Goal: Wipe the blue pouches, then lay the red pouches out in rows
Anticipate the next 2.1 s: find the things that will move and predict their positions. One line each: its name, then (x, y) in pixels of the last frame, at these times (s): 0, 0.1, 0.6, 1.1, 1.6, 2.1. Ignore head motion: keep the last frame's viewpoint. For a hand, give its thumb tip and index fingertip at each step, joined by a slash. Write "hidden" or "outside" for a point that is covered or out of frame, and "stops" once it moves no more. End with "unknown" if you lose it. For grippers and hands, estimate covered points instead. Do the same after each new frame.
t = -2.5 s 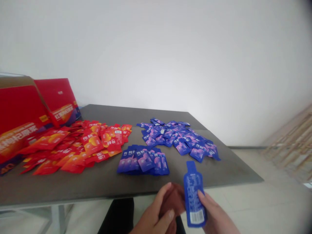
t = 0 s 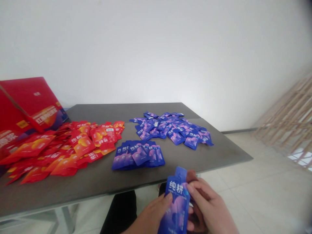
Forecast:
brown cloth: (195, 198) (201, 197) (193, 200) (185, 203) (184, 192) (169, 197)
blue pouch: (175, 203) (173, 202) (166, 184) (178, 162) (165, 152) (165, 152)
left hand: (174, 195)/(185, 200) (170, 191)/(182, 196) (158, 173)/(169, 174) (162, 176)/(159, 166) (163, 197)/(164, 181) (181, 196)/(186, 197)
right hand: (189, 185)/(188, 193) (200, 183)/(198, 179) unknown

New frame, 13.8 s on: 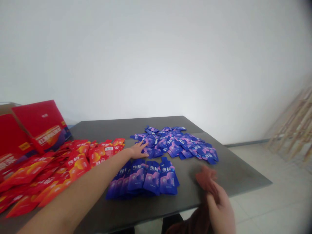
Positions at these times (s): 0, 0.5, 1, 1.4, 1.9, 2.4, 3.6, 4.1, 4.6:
brown cloth: (205, 189) (204, 182) (202, 180) (182, 171) (166, 167) (168, 198) hidden hidden hidden
overlapping stack of blue pouches: (144, 179) (144, 179) (144, 179) (144, 178) (141, 167) stops
loose pile of blue pouches: (175, 144) (182, 143) (179, 143) (179, 144) (179, 144) (179, 144) (180, 142) (178, 144) (178, 145)
left hand: (148, 156)/(148, 145) (167, 152)/(166, 144) (154, 157)/(155, 146) (131, 201)/(134, 179) (128, 177)/(133, 161) outside/(152, 185) unknown
right hand: (210, 192)/(209, 182) (205, 187)/(204, 178) (204, 186)/(203, 177) (168, 183)/(171, 173) (152, 173)/(154, 167) (172, 189)/(173, 181) (168, 150)/(167, 145) (170, 155)/(169, 149) (152, 156)/(149, 152)

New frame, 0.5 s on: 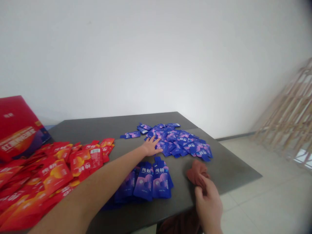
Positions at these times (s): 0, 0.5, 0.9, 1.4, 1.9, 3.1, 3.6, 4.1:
brown cloth: (198, 181) (197, 179) (176, 171) (159, 168) (161, 204) hidden hidden hidden
overlapping stack of blue pouches: (138, 183) (138, 183) (134, 182) (131, 170) (129, 172) stops
left hand: (161, 151)/(160, 142) (146, 157)/(147, 145) (120, 208)/(124, 183) (118, 181)/(122, 164) outside/(143, 191) unknown
right hand: (199, 186)/(198, 176) (199, 185)/(197, 175) (161, 186)/(164, 174) (143, 176)/(146, 168) (165, 195)/(166, 184) (162, 148)/(160, 143) (164, 155)/(162, 148) (144, 156)/(140, 152)

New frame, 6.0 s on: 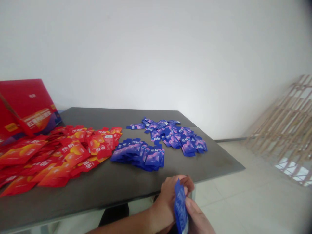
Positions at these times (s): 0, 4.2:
brown cloth: (187, 185) (169, 200)
left hand: (189, 189)/(190, 189) (171, 216)/(169, 181)

